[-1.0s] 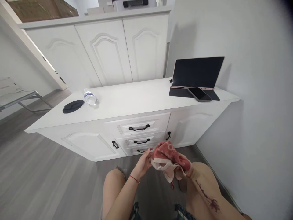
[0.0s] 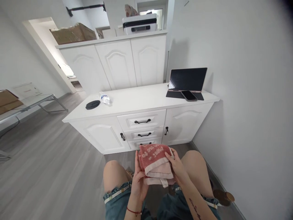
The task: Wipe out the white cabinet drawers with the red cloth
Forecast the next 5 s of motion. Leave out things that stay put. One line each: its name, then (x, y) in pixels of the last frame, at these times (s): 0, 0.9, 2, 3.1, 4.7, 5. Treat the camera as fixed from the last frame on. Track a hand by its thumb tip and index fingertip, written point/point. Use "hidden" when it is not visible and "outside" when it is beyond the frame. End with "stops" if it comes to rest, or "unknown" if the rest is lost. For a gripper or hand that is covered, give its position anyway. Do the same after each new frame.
red cloth with white lettering: (156, 163) (151, 145) (153, 141) (155, 153) hidden (155, 123)
white drawer with black handle: (142, 120) (142, 120) (142, 120) (142, 120) (145, 142) (146, 145)
left hand: (146, 168)/(135, 152) (139, 151)/(136, 139) (124, 140)/(126, 143) (144, 140)/(144, 137) (145, 141)/(143, 144) (146, 143)/(144, 147)
right hand: (165, 151)/(167, 148) (167, 138)/(162, 133) (176, 126)/(173, 129) (160, 147)/(156, 146) unknown

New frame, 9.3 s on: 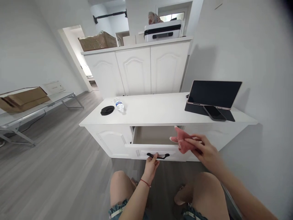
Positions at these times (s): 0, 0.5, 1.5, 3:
red cloth with white lettering: (185, 141) (162, 147) (165, 146) (145, 147)
white drawer with black handle: (158, 153) (159, 150) (155, 133) (155, 133)
left hand: (157, 153)/(156, 157) (154, 154)/(155, 155) (148, 158)/(153, 157) (142, 171)/(142, 170)
right hand: (190, 146)/(183, 140) (161, 154)/(156, 151) (166, 157)/(158, 152) (152, 154)/(147, 148)

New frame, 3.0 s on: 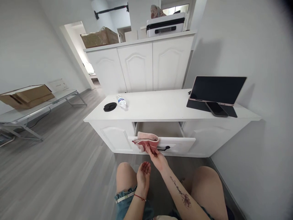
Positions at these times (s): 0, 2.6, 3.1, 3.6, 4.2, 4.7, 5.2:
red cloth with white lettering: (147, 141) hidden hidden (182, 173) (185, 177) (185, 173) (170, 164)
white drawer with black handle: hidden (158, 140) (157, 141) (157, 149) (158, 160) (157, 166) (158, 169)
left hand: (144, 164)/(143, 163) (155, 142)/(152, 143) (156, 141)/(153, 142) (157, 150)/(154, 151) (157, 161)/(154, 162) (158, 168)/(154, 168) (158, 171)/(154, 172)

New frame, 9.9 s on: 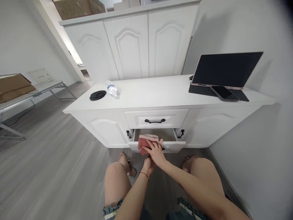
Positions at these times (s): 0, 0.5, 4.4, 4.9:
red cloth with white lettering: (148, 144) (150, 146) (169, 157) (170, 153)
white drawer with black handle: (156, 150) (156, 148) (155, 133) (154, 134)
right hand: (149, 151)/(142, 146) (153, 155)/(146, 153) (169, 152)/(169, 154) unknown

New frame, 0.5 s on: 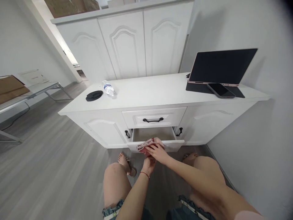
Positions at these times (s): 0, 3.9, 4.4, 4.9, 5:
red cloth with white lettering: (149, 145) (168, 155) (169, 152) (173, 178) (173, 185)
white drawer with black handle: (155, 147) (153, 132) stops
left hand: (154, 159)/(151, 152) (153, 133)/(149, 136) (157, 135)/(162, 141) (163, 170)/(160, 163) (162, 176)/(159, 169)
right hand: (152, 154)/(145, 152) (168, 151)/(168, 153) unknown

